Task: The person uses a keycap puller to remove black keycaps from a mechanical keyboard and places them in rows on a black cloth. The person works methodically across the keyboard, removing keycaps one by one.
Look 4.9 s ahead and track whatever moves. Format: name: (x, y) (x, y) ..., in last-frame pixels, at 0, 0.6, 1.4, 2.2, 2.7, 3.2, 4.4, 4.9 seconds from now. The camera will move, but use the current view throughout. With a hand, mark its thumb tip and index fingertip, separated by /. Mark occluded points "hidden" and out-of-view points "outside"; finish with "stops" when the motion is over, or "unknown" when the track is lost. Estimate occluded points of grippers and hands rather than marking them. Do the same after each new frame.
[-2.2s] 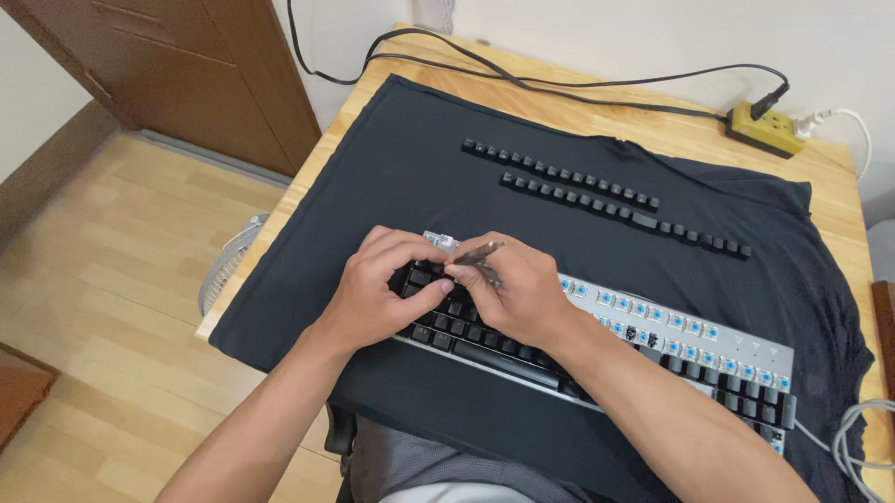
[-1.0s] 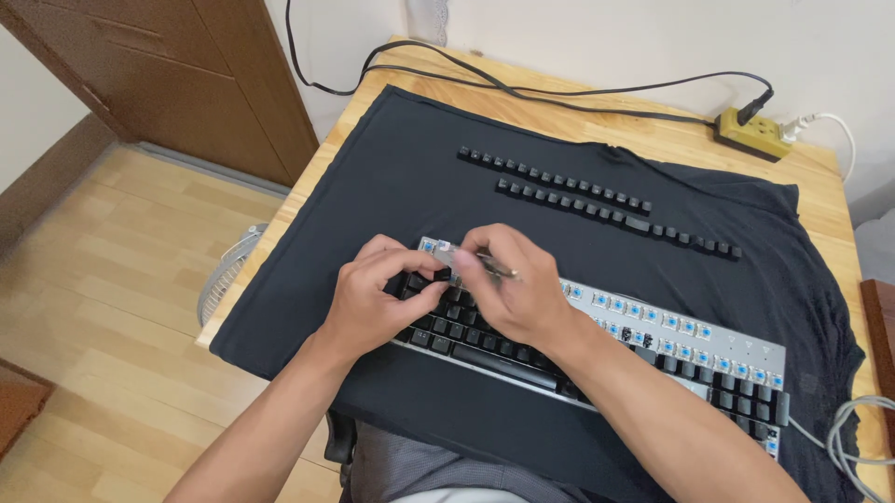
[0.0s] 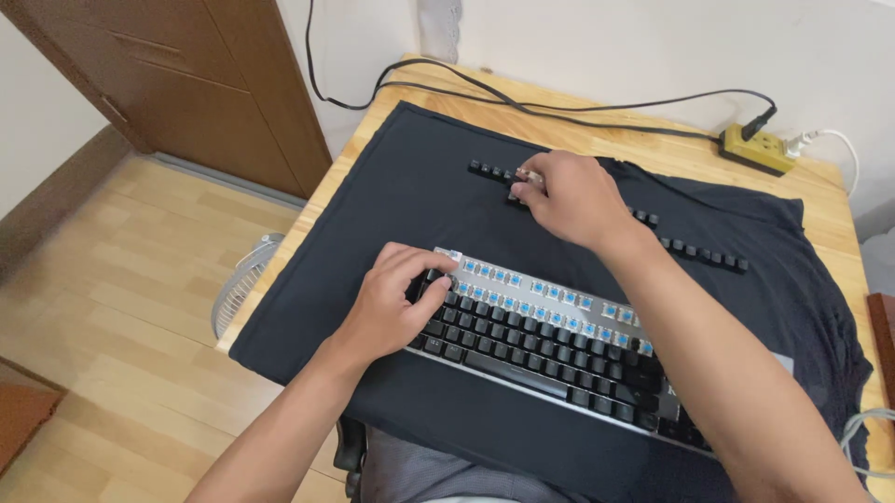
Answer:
metal wire keycap puller: (530, 177) (502, 186) (477, 242) (452, 269) (456, 267) (456, 266) (469, 266) (455, 273)
left hand: (443, 279)/(456, 263) (442, 278)/(453, 267) (440, 270)/(448, 265) (427, 276)/(443, 271) (427, 278)/(445, 268) (439, 287)/(448, 258) (444, 277)/(438, 259) (431, 276)/(423, 259)
right hand: (520, 190)/(523, 176) (505, 195)/(509, 188) (466, 236)/(465, 257) (440, 278)/(447, 270) (443, 273)/(449, 273) (443, 273)/(453, 278) (448, 257)/(449, 254) (433, 275)/(436, 259)

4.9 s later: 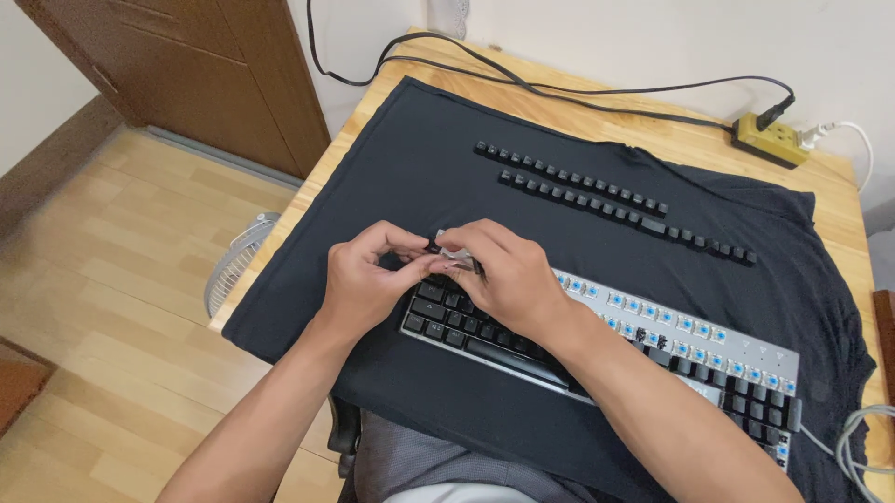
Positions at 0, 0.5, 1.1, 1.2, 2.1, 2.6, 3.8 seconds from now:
metal wire keycap puller: (459, 257) (466, 246) (510, 135) (502, 141) (474, 135) (465, 216) (442, 244)
small black keycap: (434, 247) (441, 250) (503, 166) (497, 168) (493, 170) stops
left hand: (433, 259)/(424, 242) (438, 260)/(434, 253) (431, 256)/(437, 255) (430, 257)/(437, 255) (405, 244)/(422, 241) (409, 255)/(428, 242) (415, 250)/(432, 237)
right hand: (435, 259)/(439, 242) (439, 256)/(444, 237) (497, 173)/(498, 153) (493, 179)/(491, 155) (485, 161)/(478, 157) (451, 230)/(451, 214) (431, 250)/(437, 254)

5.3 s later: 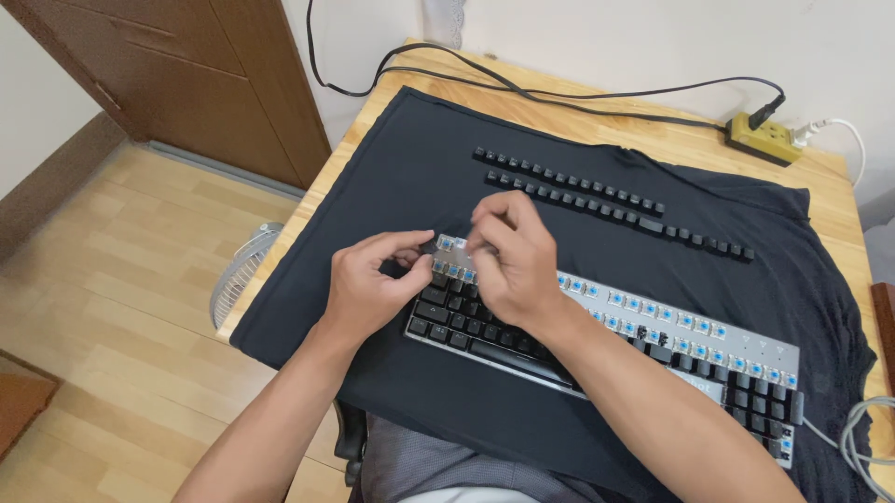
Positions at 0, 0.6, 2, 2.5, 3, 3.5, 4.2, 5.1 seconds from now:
metal wire keycap puller: (468, 245) (459, 254) (469, 140) (466, 257) (450, 273) (448, 271) (476, 251) (528, 219)
small black keycap: (428, 247) (436, 242) (474, 171) stops
wide black keycap: (438, 279) (438, 279) (438, 279) (438, 279) (438, 279) (436, 281) (465, 235) (475, 185)
left hand: (427, 255)/(428, 233) (429, 251)/(430, 230) (424, 263)/(434, 258) (424, 296)/(426, 272) (429, 293)/(425, 275) (426, 290)/(428, 277) (465, 251)/(464, 226) (465, 188)/(469, 176)
right hand: (482, 233)/(472, 252) (449, 251)/(444, 234) (472, 158)/(482, 159) (456, 276)/(457, 255) (441, 291)/(447, 271) (442, 291)/(450, 274) (474, 242)/(476, 227) (517, 243)/(522, 208)

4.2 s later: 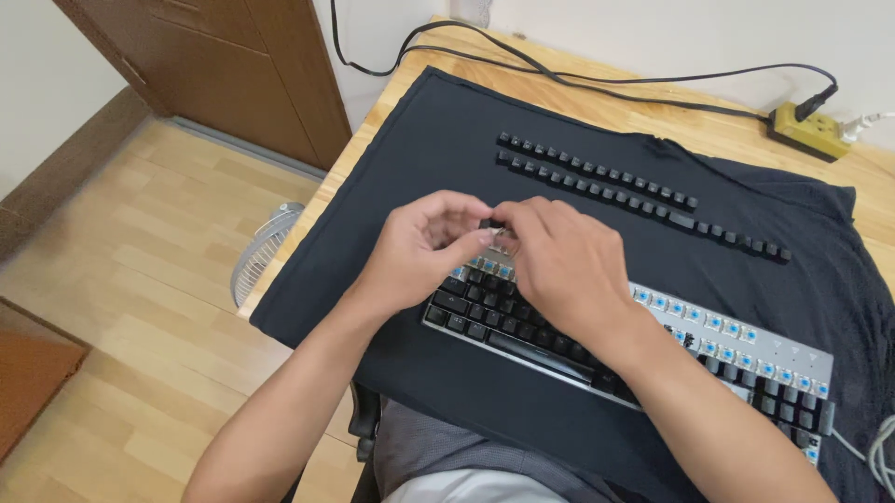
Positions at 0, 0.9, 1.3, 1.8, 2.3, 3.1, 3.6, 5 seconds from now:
metal wire keycap puller: (501, 240) (555, 209) (570, 178) (525, 228) (500, 249) (478, 268) (501, 252) (506, 265)
wide black keycap: (491, 224) (500, 172) stops
small black keycap: (476, 275) (476, 275) (476, 275) hidden hidden hidden hidden (461, 263)
left hand: (490, 240)/(489, 214) (489, 174)/(494, 161) (485, 173)/(489, 149) (459, 273)/(479, 252) (490, 319)/(482, 254) (487, 349)/(484, 255) (490, 349)/(481, 256) (458, 268)/(463, 244)
right hand: (500, 231)/(502, 215) (543, 234)/(549, 197) (574, 194)/(566, 193) (516, 226)/(525, 244) (484, 257)/(499, 263) (462, 273)/(481, 279) (479, 257)/(478, 260) (500, 251)/(496, 260)

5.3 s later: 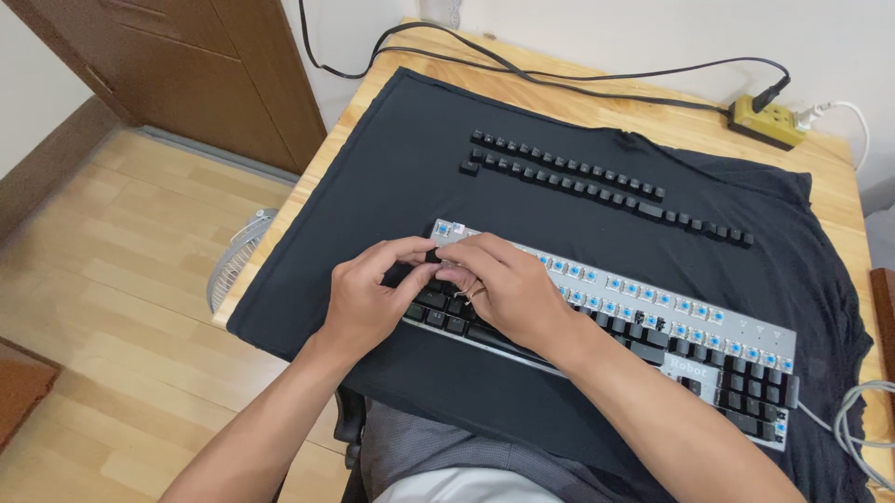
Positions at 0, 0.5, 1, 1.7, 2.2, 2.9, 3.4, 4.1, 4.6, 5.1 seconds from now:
metal wire keycap puller: (463, 284) (468, 261) (485, 161) (520, 139) (517, 233) (449, 267) (480, 262) (492, 265) (498, 259) (510, 256)
small black keycap: (434, 256) (457, 240) (483, 172) stops
left hand: (428, 263)/(432, 239) (438, 272)/(438, 237) (450, 286)/(458, 263) (463, 307)/(466, 276) (473, 337)/(467, 263) (471, 327)/(456, 256) (471, 323)/(465, 267) (464, 287)/(462, 258) (473, 283)/(466, 263) (468, 270)/(472, 243)
right hand: (440, 262)/(440, 256) (461, 247)/(457, 234) (490, 179)/(494, 164) (521, 154)/(522, 160) (504, 236)/(509, 232) (452, 279)/(449, 269) (465, 264)/(480, 277) (469, 267)/(470, 280) (476, 261)/(473, 266) (486, 252)/(485, 259)

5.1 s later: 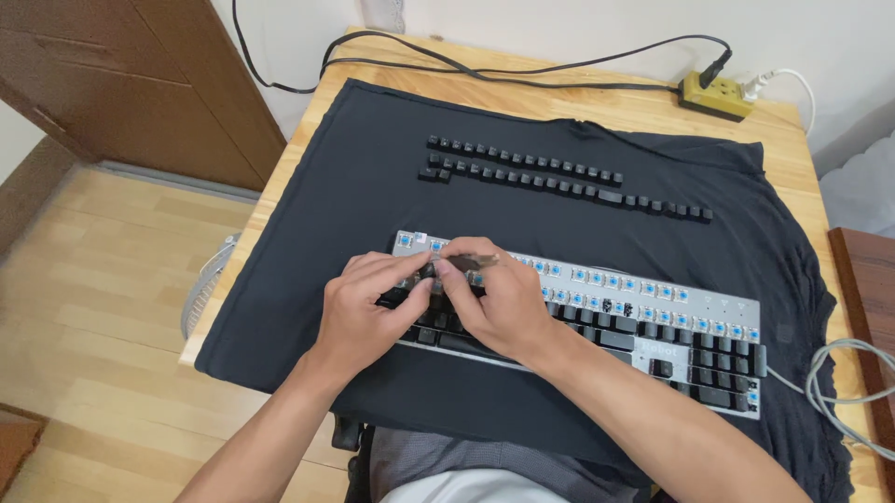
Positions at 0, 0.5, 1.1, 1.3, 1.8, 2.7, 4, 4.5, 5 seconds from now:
metal wire keycap puller: (467, 263) (453, 297) (458, 267) (487, 184) (457, 161) hidden (450, 272) (467, 268) (462, 274)
small black keycap: (427, 271) (424, 272) (442, 257) (480, 201) (457, 179) stops
left hand: (428, 280)/(429, 254) (424, 281)/(426, 260) (423, 283)/(430, 247) (453, 312)/(454, 279) (450, 313)/(454, 286) (449, 311)/(451, 279) (451, 320)/(434, 268) (449, 306)/(440, 275) (442, 298)/(436, 279)
right hand: (442, 262)/(444, 268) (449, 284)/(430, 285) (449, 267)/(443, 252) (483, 213)/(485, 199) (463, 185)/(463, 174) (485, 214)/(479, 208) (439, 286)/(452, 287) (442, 279)/(444, 280) (438, 283)/(445, 292)

